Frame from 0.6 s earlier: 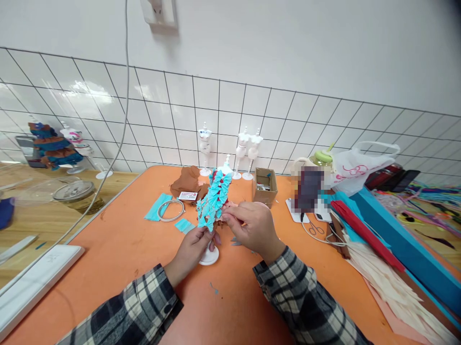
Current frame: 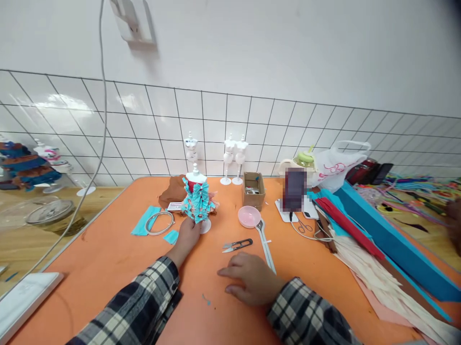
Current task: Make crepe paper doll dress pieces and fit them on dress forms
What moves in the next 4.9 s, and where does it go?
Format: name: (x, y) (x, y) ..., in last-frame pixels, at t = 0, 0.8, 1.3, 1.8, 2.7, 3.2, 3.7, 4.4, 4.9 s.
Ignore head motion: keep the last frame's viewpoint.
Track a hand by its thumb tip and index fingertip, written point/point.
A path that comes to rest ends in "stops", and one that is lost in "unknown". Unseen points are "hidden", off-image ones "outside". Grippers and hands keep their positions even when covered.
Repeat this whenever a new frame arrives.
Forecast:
dress form with red, peach and turquoise dress: (197, 198) (201, 196) (207, 199) stops
large brown crepe paper sheet: (174, 191) (174, 191) (174, 191) (174, 191) (174, 191) (174, 191) (174, 191) (173, 208) (172, 210)
left hand: (201, 218)/(203, 217) (204, 217)/(205, 219) (207, 220)/(204, 230) (208, 220)/(205, 220) (207, 223)/(210, 223) (209, 223)/(209, 226) (178, 212)/(180, 211) (152, 214)/(152, 211) (154, 218)/(155, 224)
right hand: (230, 287)/(221, 273) (239, 265)/(238, 268) (251, 258)/(245, 254) (268, 300)/(263, 304) (255, 186)/(251, 182) (248, 227)/(237, 221) (207, 267)/(196, 261) (197, 259)/(193, 249) (173, 256)/(165, 238)

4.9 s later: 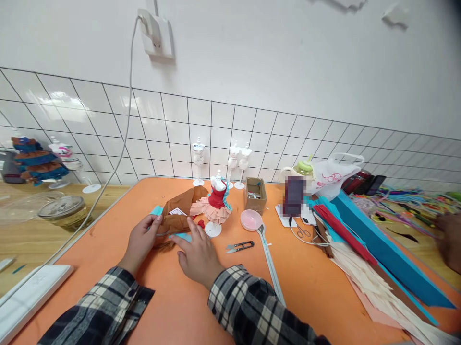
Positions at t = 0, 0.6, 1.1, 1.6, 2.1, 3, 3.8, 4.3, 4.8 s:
small brown crepe paper piece: (164, 245) (164, 245) (164, 245) (164, 245) (154, 261) (225, 273) (234, 275) (224, 263) (217, 294)
small brown crepe paper piece: hidden (186, 223) (192, 236) (190, 250) (162, 257) (215, 259) (219, 270) (243, 256) (212, 260)
left hand: (162, 217)/(162, 223) (163, 219)/(164, 220) (161, 217)/(167, 230) (167, 235)/(173, 225) unknown
right hand: (180, 254)/(173, 236) (192, 239)/(186, 222) (200, 238)/(200, 225) (194, 243)/(194, 232) (167, 262)/(168, 259) (218, 259)/(221, 251) (230, 265)/(230, 268) (238, 245)/(237, 237) (215, 262)/(216, 244)

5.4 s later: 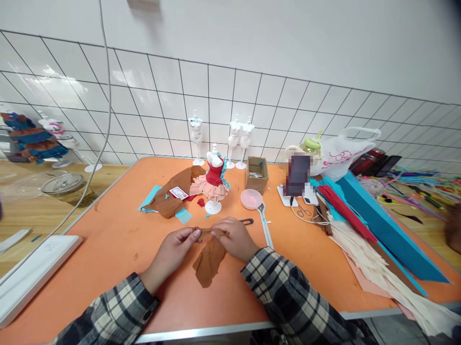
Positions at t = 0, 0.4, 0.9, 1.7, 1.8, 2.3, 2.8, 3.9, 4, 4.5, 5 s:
small brown crepe paper piece: (208, 265) (208, 265) (219, 264) (210, 264) (210, 267) (217, 264) stops
small brown crepe paper piece: (205, 234) (207, 247) (204, 238) (207, 239) (207, 239) (215, 236) (215, 233) (201, 238) (201, 236) (207, 238) (209, 224)
small white tape strip: (268, 222) (268, 222) (268, 222) (268, 222) (268, 222) (268, 222) (268, 222) (268, 222) (268, 222) (266, 225) (252, 229)
left hand: (201, 232)/(200, 242) (194, 272)/(187, 282) (205, 277)/(208, 272) (197, 258)/(205, 250) (199, 256)/(205, 250) (201, 244)/(215, 236) (212, 235)/(221, 235) (204, 232)/(214, 230) (205, 233)/(215, 231) (212, 238)/(221, 237) (222, 240)/(227, 244)
right hand: (210, 235)/(209, 234) (208, 231)/(205, 236) (214, 237)/(209, 225) (217, 258)/(212, 250) (217, 260)/(211, 246) (249, 225)/(244, 222) (267, 221)/(267, 218) (271, 171)/(266, 164) (275, 181)/(272, 176) (270, 222)/(272, 226) unknown

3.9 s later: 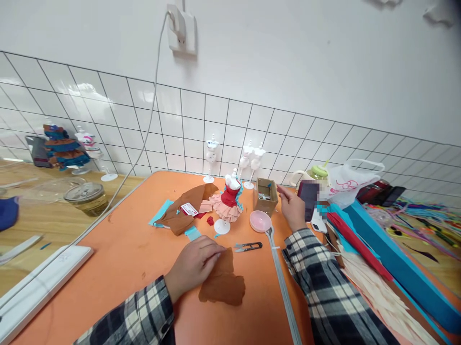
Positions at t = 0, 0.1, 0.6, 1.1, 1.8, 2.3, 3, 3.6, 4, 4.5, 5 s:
small brown crepe paper piece: (225, 260) (225, 258) (230, 261) (230, 249) stops
small white tape strip: (276, 247) (276, 247) (275, 249) (262, 253) (236, 261) (236, 262) (232, 248) (229, 255) (230, 258) (231, 257) (235, 255)
left hand: (216, 252)/(226, 251) (217, 253)/(226, 252) (224, 259)/(233, 259) (235, 263)/(238, 267) (235, 260)/(234, 271) (236, 263)/(236, 272) (231, 254)/(233, 258) (228, 258)/(232, 263) (227, 262)/(231, 267) (228, 260)/(232, 266) (232, 264)/(237, 269)
right hand: (282, 193)/(276, 186) (286, 203)/(282, 198) (280, 245)/(281, 250) unknown

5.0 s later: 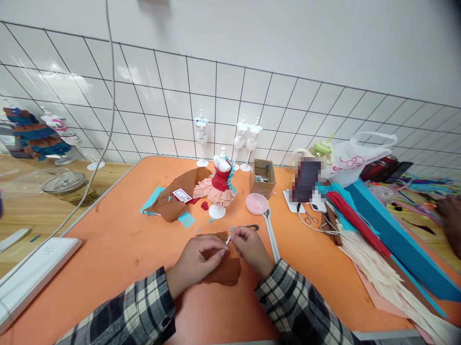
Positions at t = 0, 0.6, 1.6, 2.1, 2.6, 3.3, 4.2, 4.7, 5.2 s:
small brown crepe paper piece: (220, 237) (220, 237) (220, 237) (220, 237) (220, 237) (220, 237) (226, 243) stops
left hand: (225, 250)/(230, 254) (225, 253)/(229, 256) (225, 249)/(228, 253) (224, 252)/(229, 255) (224, 251)/(228, 255) (223, 246)/(223, 253) (223, 247)/(225, 241) (220, 243)/(222, 245) (223, 243)/(225, 249)
right hand: (231, 238)/(231, 241) (240, 226)/(239, 231) (267, 174)/(262, 173) (271, 178)/(264, 175) (251, 204)/(245, 200) (227, 245)/(226, 244) (230, 242)/(229, 244) (234, 235)/(228, 231) (228, 243)/(224, 245)

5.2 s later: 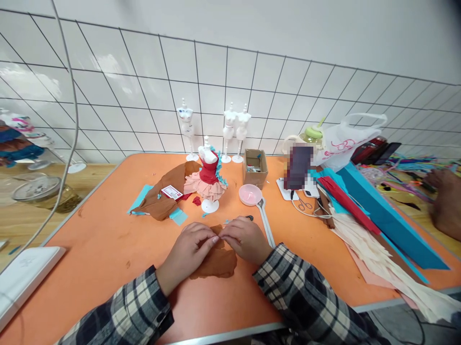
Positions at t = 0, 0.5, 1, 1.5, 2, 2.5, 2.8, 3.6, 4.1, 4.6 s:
left hand: (216, 238)/(218, 243) (217, 240)/(222, 237) (218, 241)/(222, 242) (219, 244)/(223, 244) (219, 246)/(223, 247) (219, 254)/(221, 255) (219, 256)/(222, 256) stops
right hand: (221, 237)/(217, 239) (264, 216)/(262, 216) (267, 219)/(263, 219) (263, 215)/(263, 218) (262, 216)/(258, 212) (266, 217)/(263, 219) (268, 219)/(264, 217) (270, 226)/(261, 213) (272, 229)/(266, 214) (271, 223)/(264, 213)

